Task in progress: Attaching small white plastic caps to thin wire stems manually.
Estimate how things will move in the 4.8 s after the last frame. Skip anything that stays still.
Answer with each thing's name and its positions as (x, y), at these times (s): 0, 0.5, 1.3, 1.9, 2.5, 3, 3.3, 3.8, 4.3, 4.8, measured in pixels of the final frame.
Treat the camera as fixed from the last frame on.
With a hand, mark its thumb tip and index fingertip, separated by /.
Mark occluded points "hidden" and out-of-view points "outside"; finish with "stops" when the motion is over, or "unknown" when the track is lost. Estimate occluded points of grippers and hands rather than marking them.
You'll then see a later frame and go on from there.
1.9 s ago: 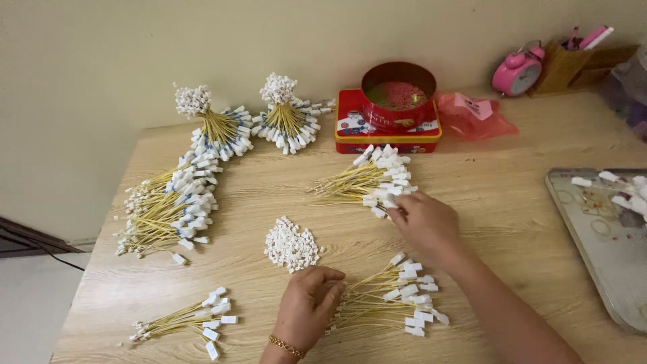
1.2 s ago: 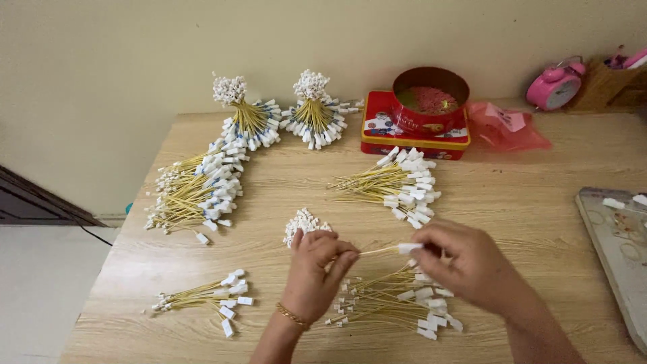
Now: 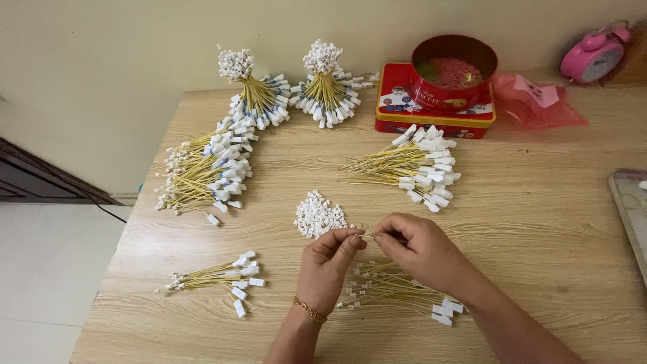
yellow wire with white connector: (371, 237) (379, 234) (381, 233) (379, 241) (380, 244) (378, 246) (377, 247) (375, 250) hidden hidden
small white plastic cap: hidden hidden (364, 234) (367, 245) (369, 248) (368, 249) (368, 250) (368, 251) hidden hidden
left hand: (357, 240)/(362, 235) (333, 245)/(335, 229) (358, 238)/(359, 235) (360, 246)/(368, 240) (361, 250)/(368, 243) (360, 250)/(367, 243) (361, 251)/(363, 240) (363, 254)/(363, 241) (368, 261)/(365, 255) (367, 253)/(366, 240)
right hand: (378, 238)/(377, 242) (380, 244)/(381, 246) (390, 239)/(393, 241) (385, 245)/(388, 246) (385, 249)/(388, 250) (383, 252)/(388, 251) (381, 250)/(388, 252) (378, 254)/(382, 251) (399, 193)/(403, 186) (403, 195)/(404, 179)

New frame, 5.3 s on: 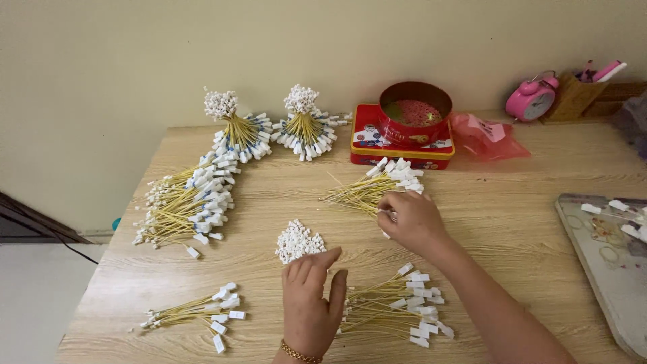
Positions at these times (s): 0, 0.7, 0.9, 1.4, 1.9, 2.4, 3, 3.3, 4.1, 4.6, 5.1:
yellow wire with white connector: (364, 203) (380, 256) (371, 255) (352, 261) (353, 266) (348, 259) (353, 261) (351, 263) (351, 266) (355, 272) (356, 275)
left hand: (342, 273)/(337, 252) (335, 271)/(332, 272) (343, 268)/(340, 271) (337, 268)/(343, 261) (342, 271)/(344, 269) (332, 266)/(336, 260) (337, 273)/(336, 271) (339, 272)/(342, 263) (338, 272)/(343, 266) (336, 276)/(338, 268) (339, 281)/(337, 266)
right hand: (384, 218)/(386, 210) (418, 245)/(410, 239) (385, 250)/(384, 232) (357, 263)/(360, 265) (358, 268)/(358, 271) (351, 261)/(356, 258) (356, 263)/(360, 267) (356, 264)/(360, 267) (354, 269)/(358, 269) (358, 274)/(362, 276) (358, 279)/(362, 277)

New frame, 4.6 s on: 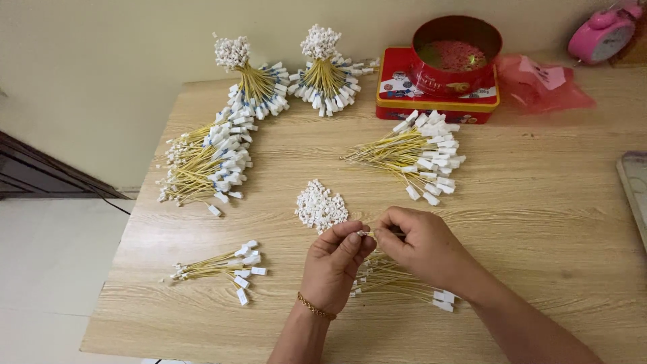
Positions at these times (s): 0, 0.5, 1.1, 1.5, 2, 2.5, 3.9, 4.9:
yellow wire with white connector: hidden hidden hidden (396, 175) (399, 167) (390, 221) (373, 233) (383, 227)
left hand: (354, 236)/(357, 227) (357, 240)/(355, 226) (364, 243)/(362, 229) (360, 253)/(363, 246) (360, 256)/(363, 242) (392, 222)/(390, 204) (359, 237)/(363, 233) (354, 228)/(343, 217)
right hand: (377, 234)/(381, 237) (377, 239)/(382, 238) (376, 239)/(380, 236) (410, 181)/(414, 181) (421, 183)/(430, 189) (412, 228)/(407, 213) (378, 236)/(381, 233) (387, 231)/(388, 230)

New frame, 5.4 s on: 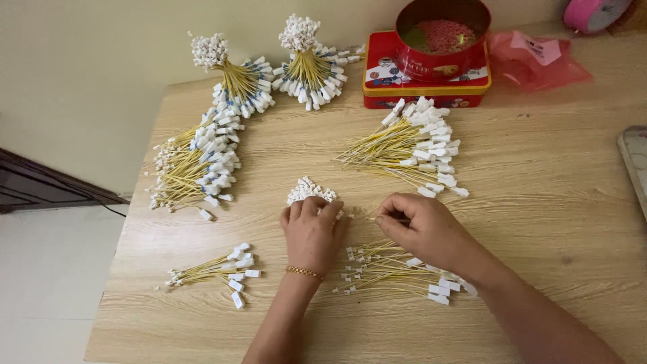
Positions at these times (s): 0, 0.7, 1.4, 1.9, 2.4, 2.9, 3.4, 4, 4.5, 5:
yellow wire with white connector: (373, 217) (368, 224) (366, 224) (364, 222) (362, 222) (368, 221) (370, 229) (375, 234) stops
small white plastic cap: hidden (358, 223) (361, 224) (359, 221) (358, 223) (357, 225) (360, 231) (364, 234) stops
left hand: (346, 218)/(341, 206) (352, 228)/(354, 222) (354, 228)/(360, 226) (352, 227)/(358, 222) (350, 223)/(358, 225) (347, 226)/(354, 223) (351, 232)/(357, 225) (356, 237)/(357, 222) stops
right hand: (379, 223)/(382, 222) (373, 227)/(376, 230) (369, 231)/(375, 227) (370, 226)/(374, 224) (369, 227)/(373, 225) (374, 225)/(378, 227) (374, 229)/(376, 233) (375, 238)/(379, 232) (374, 241)/(377, 239) (379, 244)/(379, 238)

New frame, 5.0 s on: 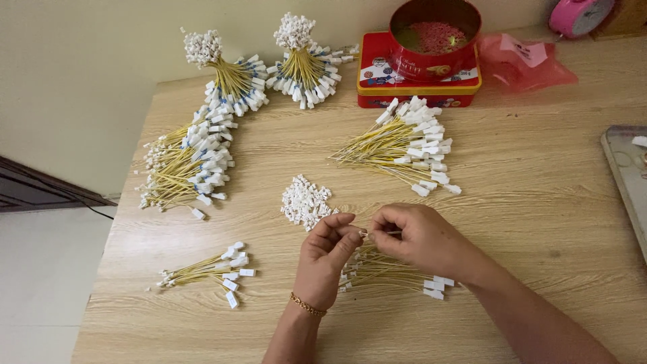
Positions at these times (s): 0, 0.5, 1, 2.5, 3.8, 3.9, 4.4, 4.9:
yellow wire with white connector: (371, 233) (370, 232) (370, 232) (369, 228) (362, 222) stops
small white plastic cap: (363, 234) (361, 233) (363, 233) (362, 228) (353, 223) (355, 223) (351, 221) (357, 227)
left hand: (354, 236)/(352, 220) (354, 237)/(351, 220) (357, 238)/(354, 223) (355, 231)/(351, 214) (346, 224)/(343, 210) (347, 224)/(343, 211) (342, 224)/(337, 211) (347, 230)/(345, 217)
right hand: (374, 240)/(374, 235) (372, 233)/(372, 235) (371, 235)/(376, 237) (371, 229)/(371, 232) (374, 230)/(368, 219) (375, 230)/(370, 222) stops

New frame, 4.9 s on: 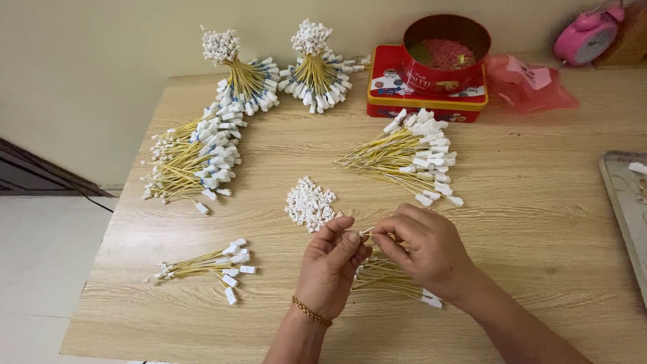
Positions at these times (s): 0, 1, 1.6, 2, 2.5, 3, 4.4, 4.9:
yellow wire with white connector: (370, 232) (373, 238) (372, 239) (387, 241) hidden hidden hidden hidden
yellow wire with white connector: (389, 181) (389, 181) (389, 181) (389, 181) (405, 182) (402, 231) (366, 239) (373, 217)
left hand: (352, 236)/(350, 223) (359, 242)/(358, 230) (362, 242)/(360, 232) (344, 256)/(347, 249) (367, 249)/(367, 232) (394, 236)/(395, 235) (360, 247)/(362, 245) (345, 212)/(337, 211)
right hand: (374, 237)/(380, 229) (376, 242)/(383, 236) (377, 239)/(384, 235) (443, 203)/(444, 198) (424, 200)/(432, 197) (423, 231)/(417, 218) (372, 239)/(374, 236) (379, 218)/(381, 218)

